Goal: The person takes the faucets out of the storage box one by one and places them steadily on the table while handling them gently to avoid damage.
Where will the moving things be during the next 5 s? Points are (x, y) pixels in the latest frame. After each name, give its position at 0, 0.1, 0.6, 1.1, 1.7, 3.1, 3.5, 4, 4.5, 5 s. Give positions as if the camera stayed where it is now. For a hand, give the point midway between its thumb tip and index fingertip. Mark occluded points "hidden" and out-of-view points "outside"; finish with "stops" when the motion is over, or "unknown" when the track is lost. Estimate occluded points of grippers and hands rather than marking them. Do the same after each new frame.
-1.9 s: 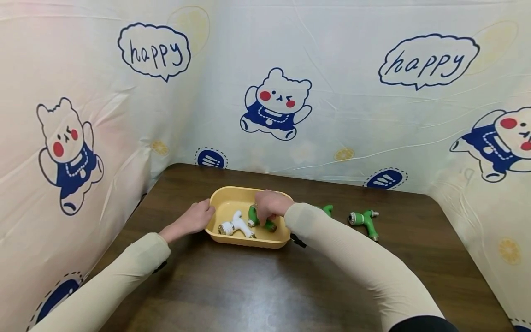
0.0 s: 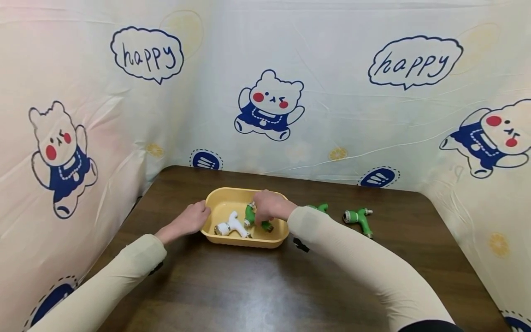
green faucet: (255, 216) (254, 216) (254, 213) (256, 212) (259, 213) (268, 216) (270, 217) (273, 218) (275, 220) (278, 222)
right hand: (251, 220) (250, 219) (252, 216) (254, 217) (256, 217) (266, 222) (267, 224) (271, 226) (272, 229) (275, 232)

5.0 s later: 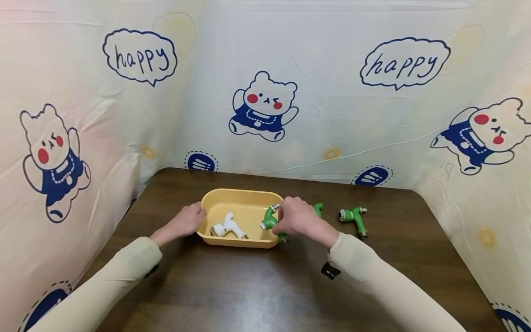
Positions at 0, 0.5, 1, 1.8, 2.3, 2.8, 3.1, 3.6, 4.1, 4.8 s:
green faucet: (273, 221) (278, 225) (284, 229) (291, 239) (299, 241) (304, 243) (306, 244) (311, 246) (312, 249) (313, 253)
right hand: (271, 231) (278, 235) (284, 239) (288, 250) (295, 252) (301, 254) (303, 254) (307, 256) (309, 258) (309, 262)

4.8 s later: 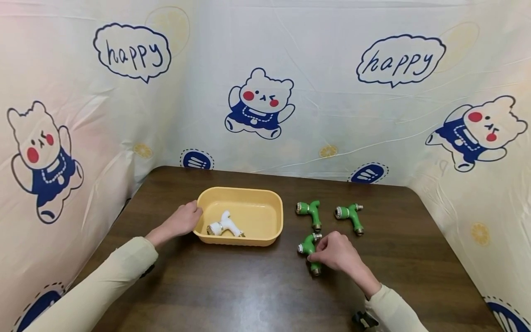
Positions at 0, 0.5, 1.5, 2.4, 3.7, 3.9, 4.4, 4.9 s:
right hand: (306, 260) (306, 264) (308, 268) (307, 268) (313, 258) (315, 259) stops

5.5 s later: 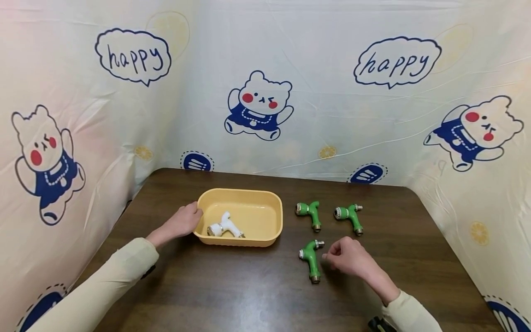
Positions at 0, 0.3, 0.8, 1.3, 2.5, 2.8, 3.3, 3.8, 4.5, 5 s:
right hand: (319, 262) (318, 262) (318, 255) (317, 254) (308, 240) (306, 235) (299, 225) (293, 221) (282, 215) (275, 213)

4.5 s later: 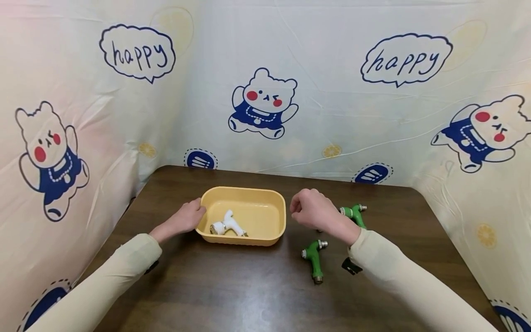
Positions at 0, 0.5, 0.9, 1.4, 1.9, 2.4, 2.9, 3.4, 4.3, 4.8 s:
right hand: (285, 215) (279, 213) (274, 212) (268, 212) (264, 208) (260, 207) (255, 208) (253, 207) (247, 208) (241, 212)

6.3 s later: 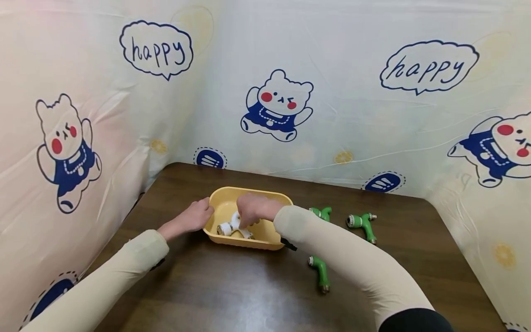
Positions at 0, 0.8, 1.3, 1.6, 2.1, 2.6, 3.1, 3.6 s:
white faucet: (236, 224) (237, 223) (245, 222) stops
right hand: (237, 224) (241, 226) (248, 223) stops

